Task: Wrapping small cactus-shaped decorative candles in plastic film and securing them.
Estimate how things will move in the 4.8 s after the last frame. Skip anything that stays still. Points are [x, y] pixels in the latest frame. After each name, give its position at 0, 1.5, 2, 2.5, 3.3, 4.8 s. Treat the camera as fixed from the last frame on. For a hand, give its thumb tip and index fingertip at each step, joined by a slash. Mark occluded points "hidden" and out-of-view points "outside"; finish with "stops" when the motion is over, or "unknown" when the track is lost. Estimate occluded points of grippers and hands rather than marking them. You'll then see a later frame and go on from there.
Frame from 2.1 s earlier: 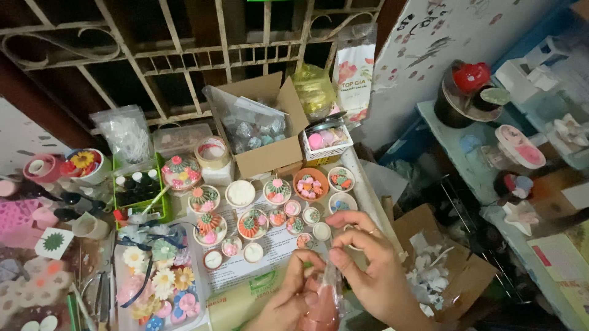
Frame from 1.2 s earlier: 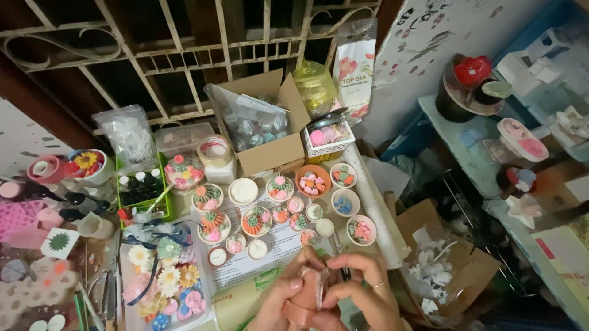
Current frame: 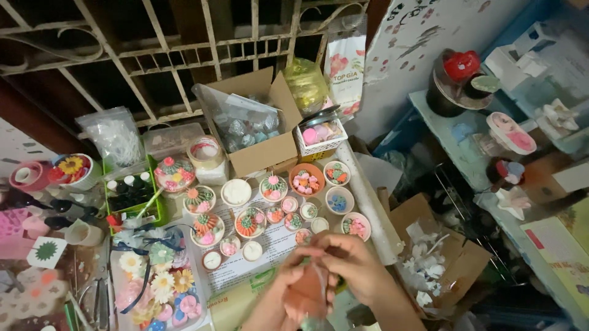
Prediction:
small terracotta pot cactus candle: [306, 291] [318, 245] [320, 267] [284, 252] [284, 242] [277, 236]
left hand: [298, 268]/[317, 255] [290, 243]/[309, 242] [309, 287]/[294, 245] [292, 258]/[275, 244] [265, 234]/[291, 230] [285, 245]/[279, 229]
right hand: [322, 259]/[318, 257] [310, 268]/[326, 225] [315, 287]/[318, 249] [315, 276]/[322, 249] [329, 268]/[332, 252] [355, 285]/[362, 269]

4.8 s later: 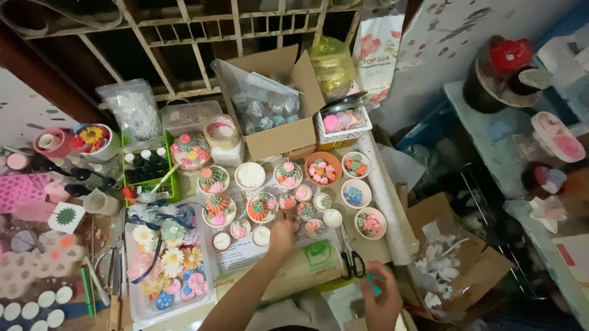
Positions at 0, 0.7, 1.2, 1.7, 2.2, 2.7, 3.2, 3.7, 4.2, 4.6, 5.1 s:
roll of plastic film with green print: [290, 270] [290, 270] [282, 279] [274, 279] [276, 273] [276, 273] [282, 276] [292, 283] [291, 293] [290, 291] [286, 291]
left hand: [296, 231]/[291, 214] [288, 226]/[284, 222] [228, 292]/[215, 287] [233, 285]/[215, 271] [248, 279]/[247, 278] [231, 295]/[232, 293] [228, 322]/[233, 318] [238, 281]/[240, 280] [249, 261]/[254, 254] [243, 272]/[250, 265] [229, 279]/[250, 267]
right hand: [365, 281]/[374, 265] [345, 263]/[345, 253] [336, 255]/[347, 247] [279, 266]/[280, 262] [285, 269]/[285, 269] [291, 280]/[291, 281] [338, 253]/[337, 254] [340, 257]/[334, 260] [343, 261]/[354, 264] [312, 245]/[326, 222] [346, 197]/[347, 190]

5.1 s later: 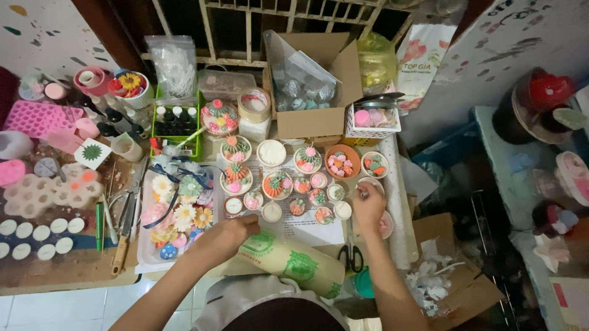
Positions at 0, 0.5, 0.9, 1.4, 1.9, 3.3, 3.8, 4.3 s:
small pink pot cactus candle: [302, 185] [302, 185] [299, 182] [308, 202] [322, 263] [256, 234] [255, 239] [256, 244]
roll of plastic film with green print: [289, 261] [285, 255] [277, 249] [281, 254] [264, 253] stops
left hand: [238, 238]/[259, 232] [232, 244]/[249, 237] [235, 244]/[242, 240] [227, 244]/[250, 240] [227, 257]/[251, 251] [238, 225]/[256, 219] [243, 219]/[254, 212] [242, 217]/[247, 209]
right hand: [359, 190]/[362, 183] [309, 194]/[307, 176] [304, 193]/[298, 175] [307, 216]/[312, 189] [354, 280]/[304, 234] [259, 240]/[246, 225] [271, 221]/[253, 209] [269, 233]/[251, 217]

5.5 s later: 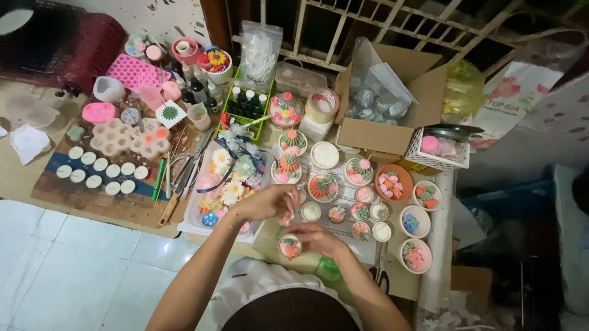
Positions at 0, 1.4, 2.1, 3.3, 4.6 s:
small pink pot cactus candle: [290, 246] [295, 248] [295, 245] [297, 236] [305, 224]
left hand: [285, 217]/[294, 208] [299, 227]/[301, 215] [295, 225]/[297, 212] [300, 256]/[302, 226] [308, 241]/[308, 222]
right hand: [298, 238]/[287, 231] [293, 259]/[295, 231] [293, 258]/[295, 230] [295, 246]/[311, 221] unknown

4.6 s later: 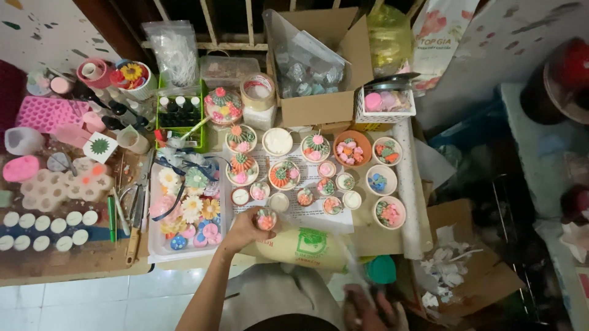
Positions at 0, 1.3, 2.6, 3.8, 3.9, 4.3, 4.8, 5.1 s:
small pink pot cactus candle: [266, 220] [259, 218] [268, 207] [293, 210] [296, 208] [300, 212] [308, 225] [311, 237]
black-handled scissors: hidden [322, 250] [275, 248] [363, 245] [368, 253] stops
left hand: [273, 236]/[270, 217] [266, 233]/[266, 215] [268, 219]/[271, 207] [301, 221]/[303, 211] [306, 226]/[305, 214] [314, 234]/[307, 217] [307, 239]/[313, 220] [305, 257]/[312, 232]

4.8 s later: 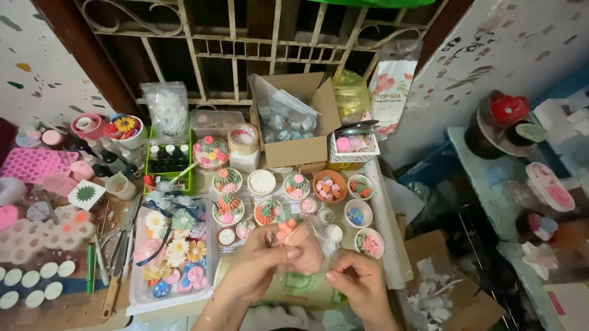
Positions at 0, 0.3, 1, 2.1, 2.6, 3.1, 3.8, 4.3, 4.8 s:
small pink pot cactus candle: [296, 241] [300, 256] [286, 282] [283, 306] hidden hidden [285, 325] [288, 316] [301, 289]
left hand: [296, 252]/[300, 237] [295, 270]/[300, 249] [282, 319]/[295, 270] [298, 321]/[310, 306] outside outside [295, 328]/[307, 309] [294, 326]/[309, 316] [306, 323]/[304, 247]
right hand: [330, 275]/[338, 279] [325, 274]/[332, 273] [325, 320]/[333, 284] [327, 293]/[342, 290] outside outside [314, 324]/[325, 317] [320, 316]/[330, 299] [335, 271]/[312, 258]

